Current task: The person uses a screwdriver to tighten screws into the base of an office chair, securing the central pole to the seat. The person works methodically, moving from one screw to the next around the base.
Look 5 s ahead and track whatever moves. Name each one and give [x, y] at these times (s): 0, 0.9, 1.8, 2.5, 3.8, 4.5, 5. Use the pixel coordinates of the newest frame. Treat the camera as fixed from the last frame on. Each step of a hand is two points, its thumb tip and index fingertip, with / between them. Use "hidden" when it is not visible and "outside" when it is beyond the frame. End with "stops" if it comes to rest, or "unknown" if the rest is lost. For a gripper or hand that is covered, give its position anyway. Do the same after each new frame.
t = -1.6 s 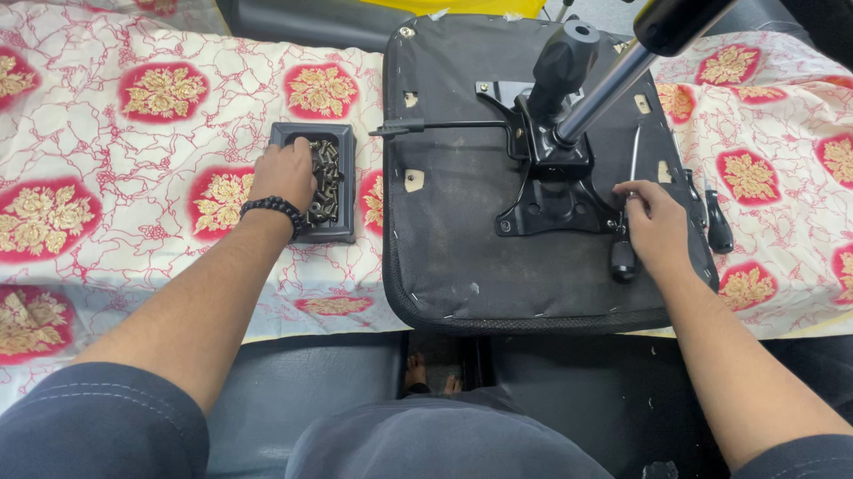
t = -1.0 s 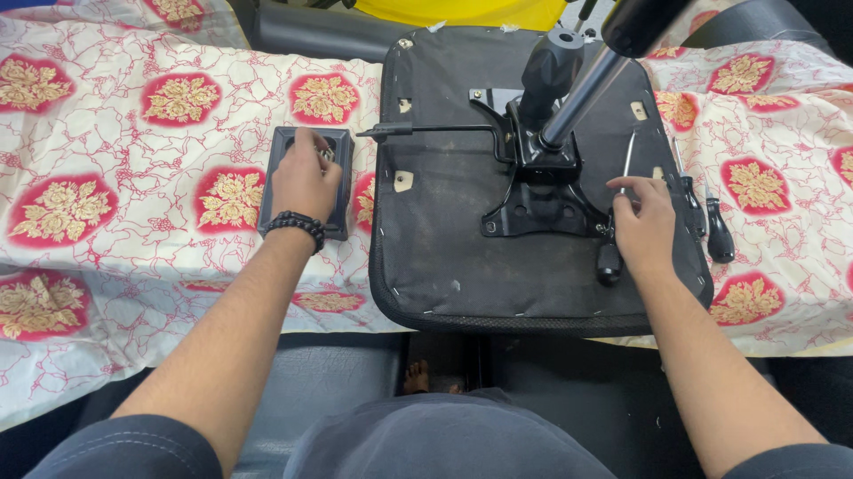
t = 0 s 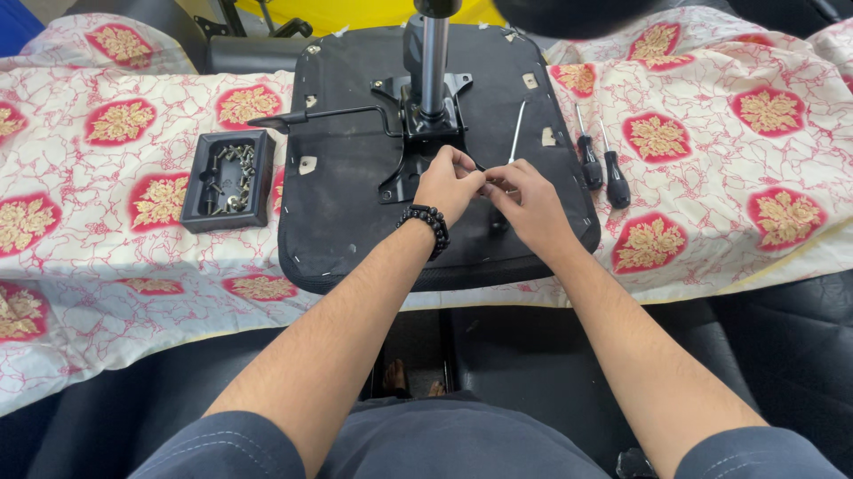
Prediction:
small brass-colored screw: hidden hidden [506, 106] [482, 92] [474, 85] [473, 79] [472, 78]
left hand: [479, 175]/[468, 168] [468, 159]/[460, 152] [443, 155]/[440, 140] [447, 168]/[431, 149] [447, 179]/[437, 151] [445, 178]/[437, 150] [433, 165]/[406, 144]
right hand: [488, 188]/[482, 175] [478, 174]/[479, 165] [509, 117]/[498, 95] [492, 85]/[498, 76] [478, 82]/[473, 80] [468, 85]/[476, 84] [464, 87]/[473, 80]

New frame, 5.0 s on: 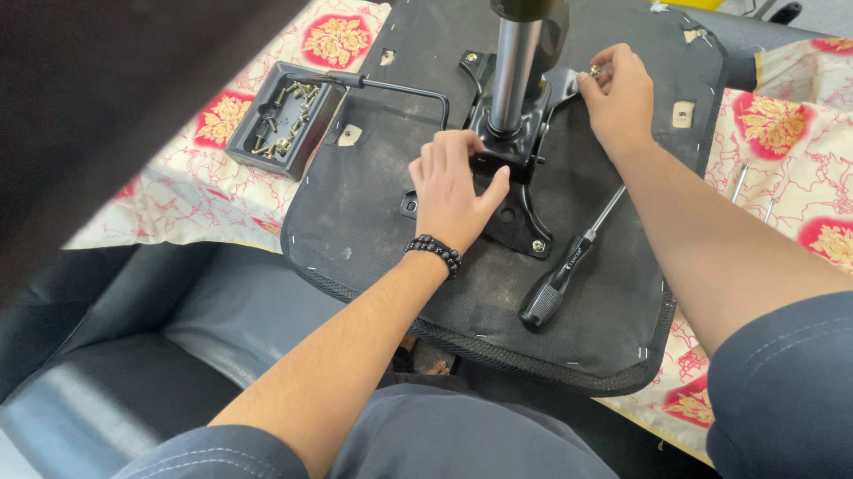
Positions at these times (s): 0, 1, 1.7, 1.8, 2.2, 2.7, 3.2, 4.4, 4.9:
large black-handled flathead screwdriver: [581, 247] [581, 247] [581, 247] [581, 247] [581, 247] [581, 247] [582, 247] [775, 71] [789, 32]
left hand: [504, 176]/[478, 144] [518, 192]/[463, 117] stops
right hand: [582, 79]/[597, 71] [583, 73]/[599, 71] [585, 74]/[605, 74] [583, 73]/[601, 73] [582, 73]/[608, 67] [605, 97]/[611, 84] [586, 266]/[566, 244] [723, 50]/[753, 48] [748, 20]/[804, 15]

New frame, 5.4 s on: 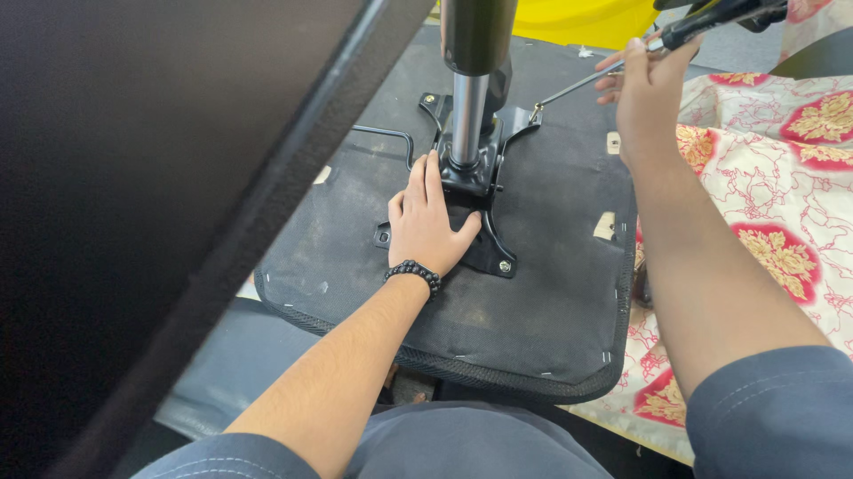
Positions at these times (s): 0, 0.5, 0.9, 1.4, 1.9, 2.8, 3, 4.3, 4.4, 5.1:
large black-handled flathead screwdriver: [666, 40] [640, 18] [635, 8] [605, 28] [601, 25] [586, 34] [593, 40] [580, 68] [570, 77] [596, 60]
left hand: [479, 217]/[428, 151] [477, 216]/[426, 151] [478, 216]/[427, 150] [480, 216]/[429, 153] [480, 216]/[428, 152] [476, 215]/[428, 152] [472, 209]/[428, 154] [629, 316]/[647, 299] [635, 320]/[649, 303] [614, 340]/[628, 324]
right hand: [638, 44]/[671, 23] [574, 61]/[574, 62] [574, 58]/[577, 57] [570, 56]/[571, 56] [567, 54]/[568, 55] [560, 54]/[566, 57] [570, 54]/[570, 48] [565, 64]/[566, 63] [564, 65]/[563, 66] [569, 67]/[569, 70]

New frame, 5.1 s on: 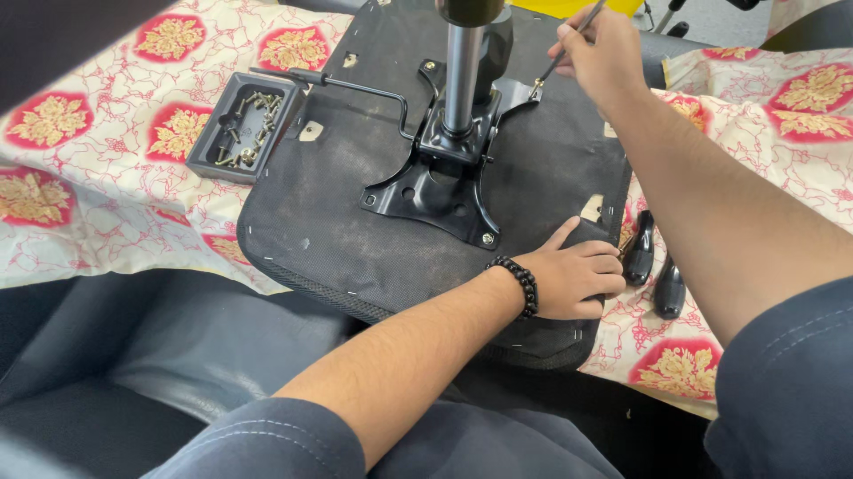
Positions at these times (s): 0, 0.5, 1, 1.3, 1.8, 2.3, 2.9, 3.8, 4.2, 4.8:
large black-handled flathead screwdriver: [589, 17] [592, 2] outside outside outside outside outside outside outside outside
left hand: [597, 307]/[612, 292] [550, 97]/[546, 72] [550, 69]/[542, 72] [545, 68]/[542, 71] [556, 64]/[547, 70] [553, 64]/[545, 72] [558, 66]/[552, 75] [545, 76]/[551, 75] [554, 63]/[546, 74] [547, 69]/[543, 79]
right hand: [563, 28]/[563, 31] [557, 30]/[558, 31] [551, 35]/[556, 44] [552, 33]/[556, 42] outside outside outside outside outside [559, 24]/[567, 36]

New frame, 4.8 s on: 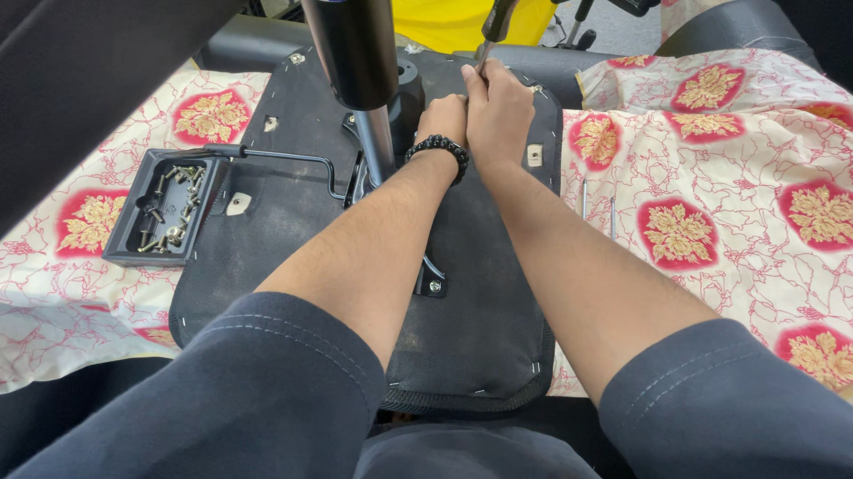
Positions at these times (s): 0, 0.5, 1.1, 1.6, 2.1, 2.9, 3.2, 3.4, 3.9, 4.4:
large black-handled flathead screwdriver: [492, 35] [502, 30] [498, 33] [493, 33] [510, 38] [493, 40] [500, 34] [497, 31] [483, 31] [486, 26]
right hand: [467, 68]/[477, 78] [495, 26]/[497, 11] [478, 27]/[500, 13] [472, 28]/[493, 8] [499, 48]/[501, 23] [480, 68]/[477, 66] [479, 59]/[488, 62] [475, 50]/[489, 55] [484, 32]/[484, 10] [488, 23]/[485, 10]

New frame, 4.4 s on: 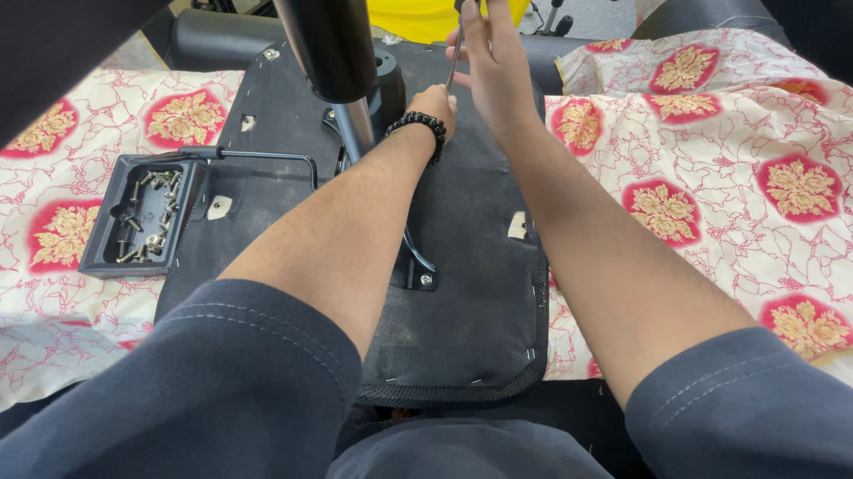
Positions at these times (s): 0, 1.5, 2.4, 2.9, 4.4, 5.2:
small brass-colored screw: hidden hidden [448, 130] [448, 130] [448, 130] [429, 126]
large black-handled flathead screwdriver: [462, 13] outside [551, 19] [628, 197] [591, 305] [591, 305]
smaller black-handled screwdriver: hidden hidden [581, 234] [581, 234] [616, 130] [493, 71]
left hand: [453, 98]/[447, 101] [458, 70]/[453, 74] [436, 130]/[440, 124] [451, 139]/[443, 117] [459, 202]/[465, 204] [422, 125]/[423, 111]
right hand: [465, 10]/outside outside [533, 6]/outside [606, 185]/[622, 191] [622, 162]/[633, 135] [514, 23]/outside

